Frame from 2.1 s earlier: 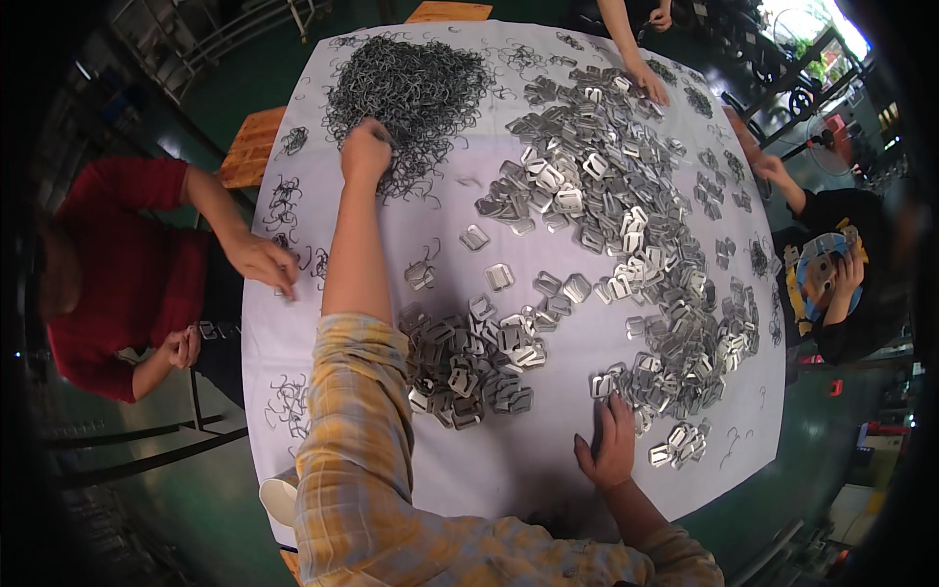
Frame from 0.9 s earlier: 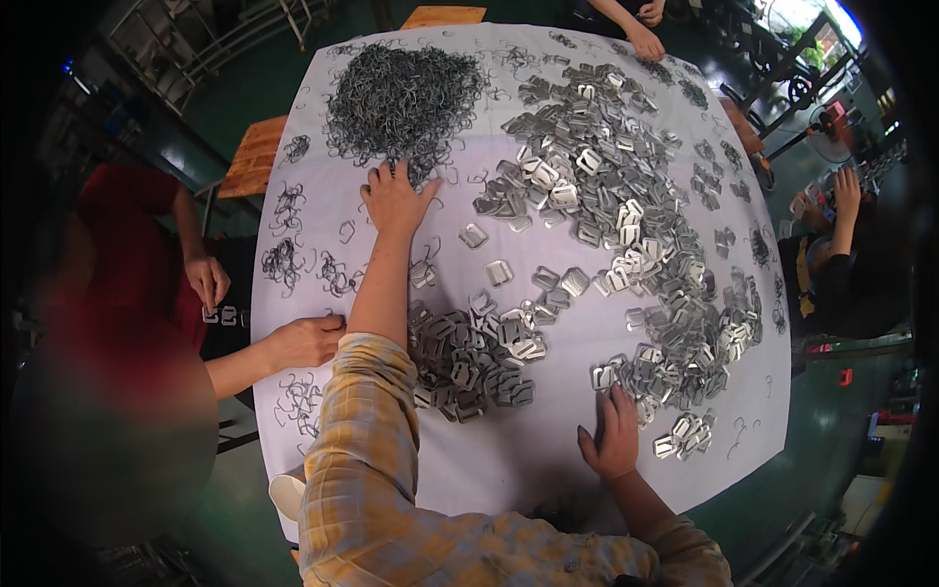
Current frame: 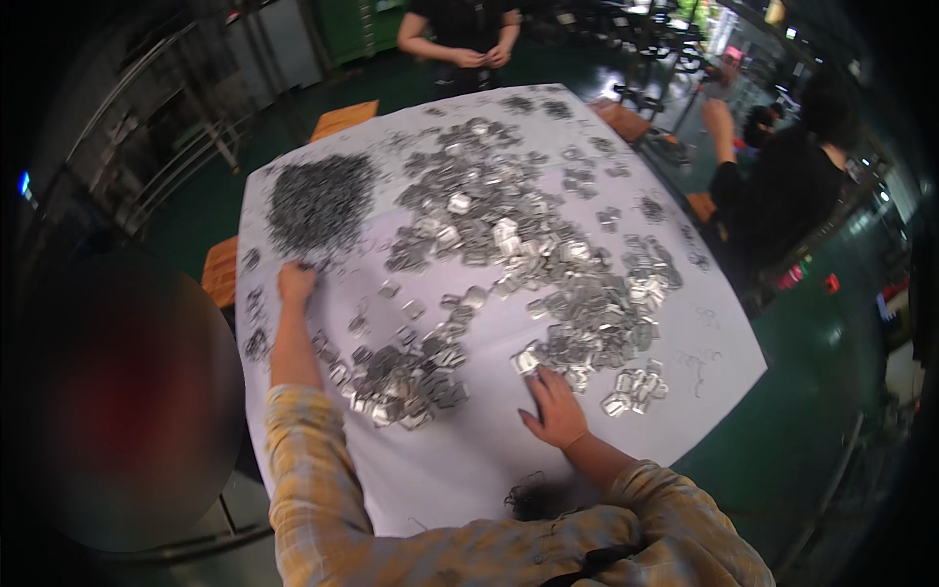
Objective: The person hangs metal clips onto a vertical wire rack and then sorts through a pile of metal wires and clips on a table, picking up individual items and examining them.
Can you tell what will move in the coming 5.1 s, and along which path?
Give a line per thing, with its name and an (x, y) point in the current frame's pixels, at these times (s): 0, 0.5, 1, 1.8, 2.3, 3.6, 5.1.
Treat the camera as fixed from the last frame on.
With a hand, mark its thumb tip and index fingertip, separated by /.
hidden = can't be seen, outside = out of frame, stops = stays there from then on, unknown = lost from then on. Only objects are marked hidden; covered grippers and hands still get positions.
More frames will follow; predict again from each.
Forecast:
bunch of wire hooks: (304, 269) (303, 236) (479, 359) (612, 450) (620, 454) stops
left hand: (310, 269)/(303, 263) (312, 234)/(305, 231) (484, 359)/(480, 347) (596, 436)/(605, 422) (581, 431)/(581, 425) (648, 390)/(642, 391) (642, 398)/(638, 391)
right hand: (524, 413)/(532, 377) (529, 415)/(538, 380) (553, 398)/(562, 371) (652, 440)/(654, 436) (655, 406)/(660, 393) (663, 379)/(658, 377) (664, 375)/(661, 377)

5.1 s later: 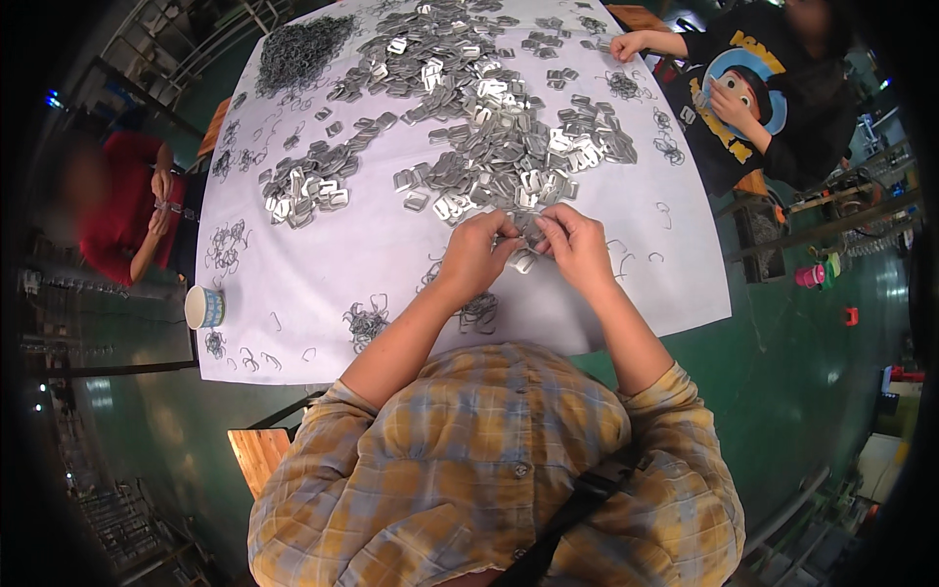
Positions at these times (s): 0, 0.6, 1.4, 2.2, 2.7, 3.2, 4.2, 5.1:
chain of metal clips and hooks: (528, 227) (544, 223) (527, 232) (524, 224) (520, 227) (529, 240) (560, 264) (532, 286)
slotted metal clip: hidden hidden hidden (558, 247) (558, 225) (542, 210) hidden hidden
left hand: (516, 244)/(510, 233) (437, 259)/(435, 262) (509, 237)/(504, 233) (511, 217)/(510, 211) (506, 220)/(503, 215) (518, 233)/(515, 228) (474, 331)/(473, 328) (510, 282)/(508, 278)
right hand: (541, 219)/(541, 224) (542, 226)/(544, 222) (528, 241)/(533, 232) (553, 224)/(549, 224) (569, 230)/(571, 227) (549, 218)/(550, 213) (571, 270)/(572, 263) (541, 288)/(544, 277)

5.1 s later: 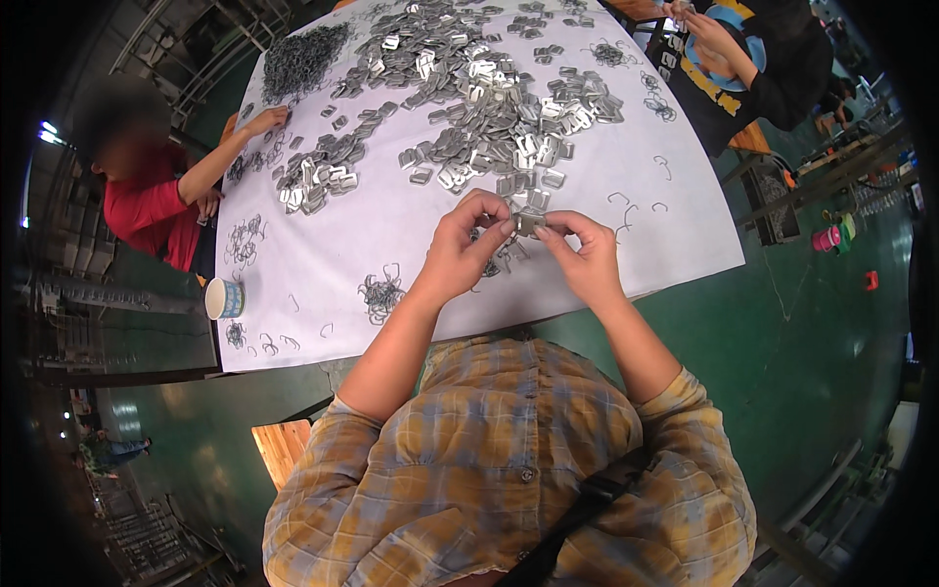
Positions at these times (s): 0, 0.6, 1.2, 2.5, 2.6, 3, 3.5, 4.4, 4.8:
bunch of wire hooks: (496, 255) (496, 255) (496, 255) (572, 260) (555, 261) stops
chain of metal clips and hooks: (528, 225) (490, 215) (517, 232) (607, 342) (600, 341) (581, 343) (558, 341) (542, 326) (537, 327)
slotted metal clip: hidden (526, 217) (521, 177) hidden hidden hidden hidden hidden hidden
curved wire hook: hidden hidden hidden hidden hidden hidden (501, 249) (525, 321) (516, 327)
left hand: (509, 228)/(507, 223) (470, 213)/(470, 208) (506, 225)/(505, 221) (578, 262)/(582, 232) (544, 232)/(544, 225) (529, 245)/(529, 239) (482, 251)/(482, 250) (521, 329)/(519, 324) (519, 328)/(514, 327)
right hand: (540, 232)/(542, 222) (521, 228)/(531, 208) (522, 190)/(534, 175) (623, 345)/(639, 338) (611, 348)/(627, 341) (585, 346)/(598, 337) (564, 349)/(577, 336) (549, 333)/(563, 327) (544, 335)/(556, 325)

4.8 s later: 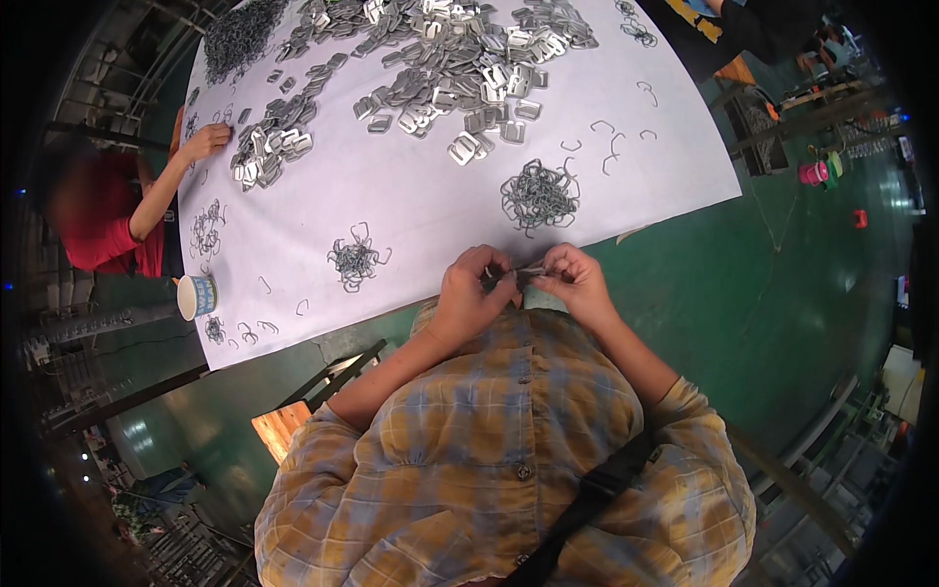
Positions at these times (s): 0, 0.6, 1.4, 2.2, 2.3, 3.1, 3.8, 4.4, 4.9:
chain of metal clips and hooks: (527, 273) (536, 292) (553, 271) (558, 279) (559, 278) (562, 281) (543, 283) (538, 274) (519, 291)
slotted metal clip: (512, 132) (512, 126) (565, 256) hidden hidden hidden hidden hidden hidden
handful of metal clips: (469, 147) (469, 147) (469, 147) (474, 121) (470, 131) (439, 200) stops
left hand: (507, 277)/(502, 275) (520, 299)/(516, 292) (535, 278)/(533, 269) (492, 149)/(501, 131) (489, 155)/(497, 139) (560, 150)/(560, 150) (513, 152)/(514, 151) (518, 281)/(517, 275) (502, 300)/(501, 294)
right hand: (535, 281)/(547, 269) (509, 144)/(515, 126) (563, 269)/(555, 252) (571, 294)/(563, 282) (572, 294)/(564, 282) (571, 289)/(565, 280) (552, 289)/(547, 279) (541, 280)/(540, 276) (490, 213)/(489, 190)

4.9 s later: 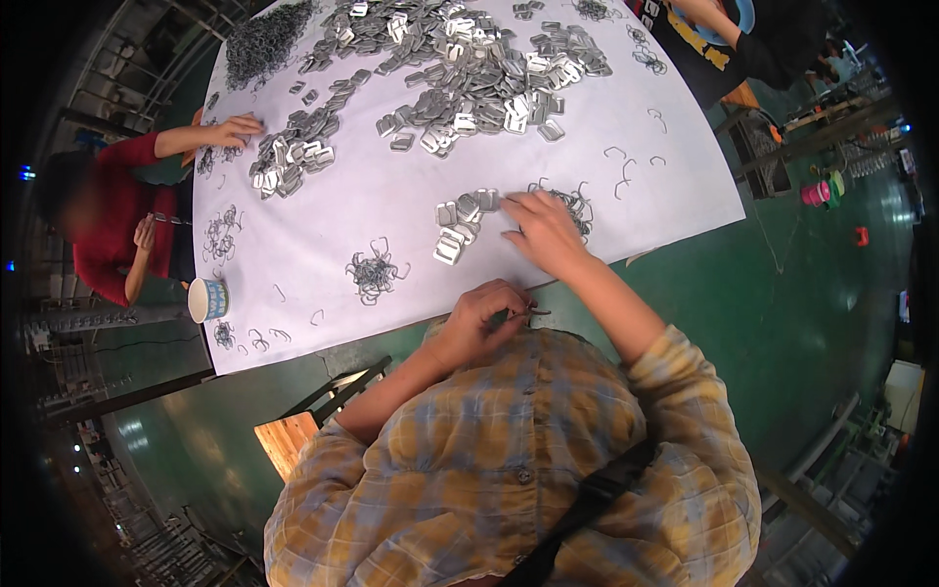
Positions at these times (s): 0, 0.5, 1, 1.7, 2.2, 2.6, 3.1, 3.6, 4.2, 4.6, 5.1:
chain of metal clips and hooks: (536, 310) (539, 303) (550, 293) (561, 293) (558, 285) (550, 295) (545, 311) (556, 291) (570, 287) (564, 292) (559, 278)
slotted metal clip: (489, 200) (534, 227) (560, 279) hidden hidden hidden hidden hidden hidden hidden hidden
slotted metal clip: hidden (467, 195) (467, 195) (467, 195) (467, 195) (467, 195) (472, 193) (568, 263) hidden hidden hidden
left hand: (519, 318)/(518, 312) (528, 311)/(522, 303) (537, 300)/(534, 295) (515, 195)/(520, 192) (543, 285)/(544, 279) (536, 302)/(536, 294) (531, 316)/(530, 307) (545, 293)/(543, 286) (517, 227)/(525, 217) (528, 195)/(526, 194) (538, 265)/(534, 261)
right hand: (508, 233)/(508, 211) (539, 232)/(540, 230) (562, 287)/(563, 281) (570, 295)/(571, 289) (565, 289)/(565, 287) (554, 258)/(556, 249) (468, 200)/(474, 185) (563, 280)/(563, 267) (570, 296)/(572, 281) (564, 299)/(565, 289) (559, 289)/(561, 277)

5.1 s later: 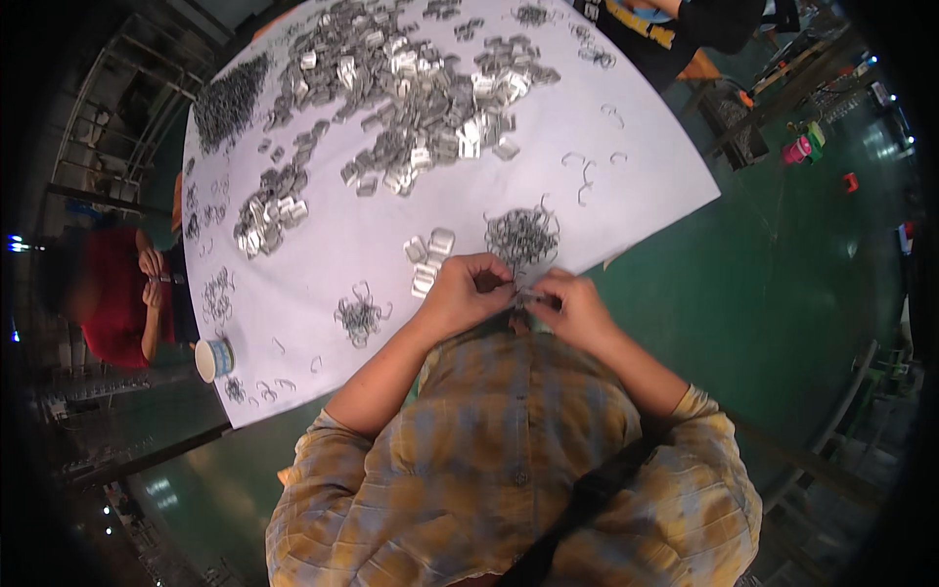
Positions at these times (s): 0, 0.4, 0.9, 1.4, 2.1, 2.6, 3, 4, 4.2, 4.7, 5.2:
bunch of wire hooks: (522, 236) (522, 236) (522, 236) (522, 236) (522, 236) (508, 210) (497, 201) stops
chain of metal clips and hooks: (531, 295) (523, 299) (516, 328) (516, 323) (542, 303) (556, 306) (557, 310) (543, 303) (537, 301) (514, 320) (511, 340)
slotted metal clip: (442, 241) (442, 241) (442, 241) (481, 255) (552, 297) hidden hidden hidden hidden hidden hidden
left hand: (507, 287)/(503, 283) (504, 303)/(500, 298) (497, 339)/(496, 331) (503, 331)/(501, 323) (518, 310)/(519, 300) (495, 216)/(502, 206) (542, 235)/(547, 228) (493, 253)/(490, 248) (507, 306)/(507, 297) (504, 334)/(504, 328) (501, 355)/(496, 349)
right hand: (533, 305)/(533, 294) (525, 305)/(524, 292) (465, 253)/(468, 234) (486, 264)/(492, 253) (553, 309)/(556, 301) (564, 317)/(569, 310) (566, 321)/(571, 317) (550, 305)/(554, 301) (545, 305)/(550, 300) (527, 319)/(521, 306) (428, 294)/(418, 274)

